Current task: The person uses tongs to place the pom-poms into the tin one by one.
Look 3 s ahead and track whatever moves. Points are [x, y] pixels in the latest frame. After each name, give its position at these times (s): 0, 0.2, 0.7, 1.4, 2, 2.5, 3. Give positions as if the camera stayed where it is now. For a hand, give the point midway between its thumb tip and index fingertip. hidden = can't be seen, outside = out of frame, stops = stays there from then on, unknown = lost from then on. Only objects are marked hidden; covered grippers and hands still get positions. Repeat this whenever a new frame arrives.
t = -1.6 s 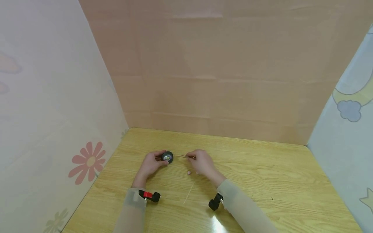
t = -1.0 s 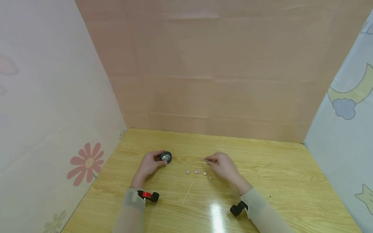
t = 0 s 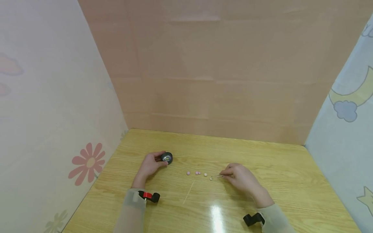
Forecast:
metal tweezers: [221, 176] [221, 176] [220, 176] [220, 176] [221, 176] [207, 165] hidden
small yellow pom-pom: [211, 179] [211, 179] [211, 179] [211, 179] [211, 177] [197, 165] hidden
right hand: [225, 178] [225, 179] [224, 179] [225, 179] [224, 178] [210, 169] unknown

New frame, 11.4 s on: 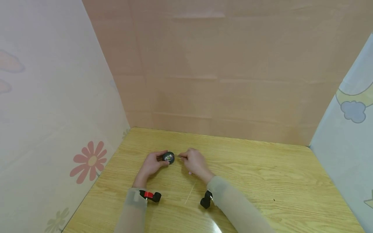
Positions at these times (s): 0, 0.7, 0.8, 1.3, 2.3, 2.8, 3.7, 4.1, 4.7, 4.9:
metal tweezers: [180, 156] [179, 155] [179, 155] [184, 155] [207, 166] [211, 169] stops
right hand: [182, 159] [181, 158] [181, 159] [186, 158] [209, 169] [214, 172] [215, 175] stops

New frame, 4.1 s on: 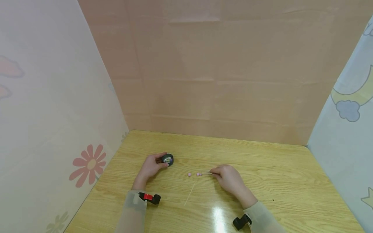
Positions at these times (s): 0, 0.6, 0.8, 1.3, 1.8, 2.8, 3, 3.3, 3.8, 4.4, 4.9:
metal tweezers: [211, 173] [211, 173] [211, 173] [210, 173] [211, 171] [190, 162] [185, 161] [181, 159] stops
small pink pom-pom: [200, 174] [200, 174] [200, 174] [200, 174] [201, 172] [180, 161] [175, 160] [171, 159] [169, 158] [169, 158] hidden
right hand: [215, 176] [215, 177] [215, 176] [215, 177] [216, 175] [193, 165] [187, 164] [183, 162] stops

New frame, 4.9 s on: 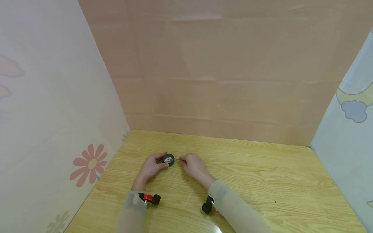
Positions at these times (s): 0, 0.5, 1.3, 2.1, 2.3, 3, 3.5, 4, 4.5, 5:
metal tweezers: [179, 159] [184, 160] [205, 169] [209, 172] [208, 173] [209, 174] [208, 173] [208, 172] [204, 167] hidden
large pink pom-pom: [198, 175] [198, 175] [198, 175] [198, 175] [198, 175] [198, 175] [199, 174] [198, 173] [194, 167] hidden
right hand: [182, 163] [187, 164] [208, 172] [212, 177] [212, 177] [213, 177] [213, 177] [212, 176] [208, 171] unknown

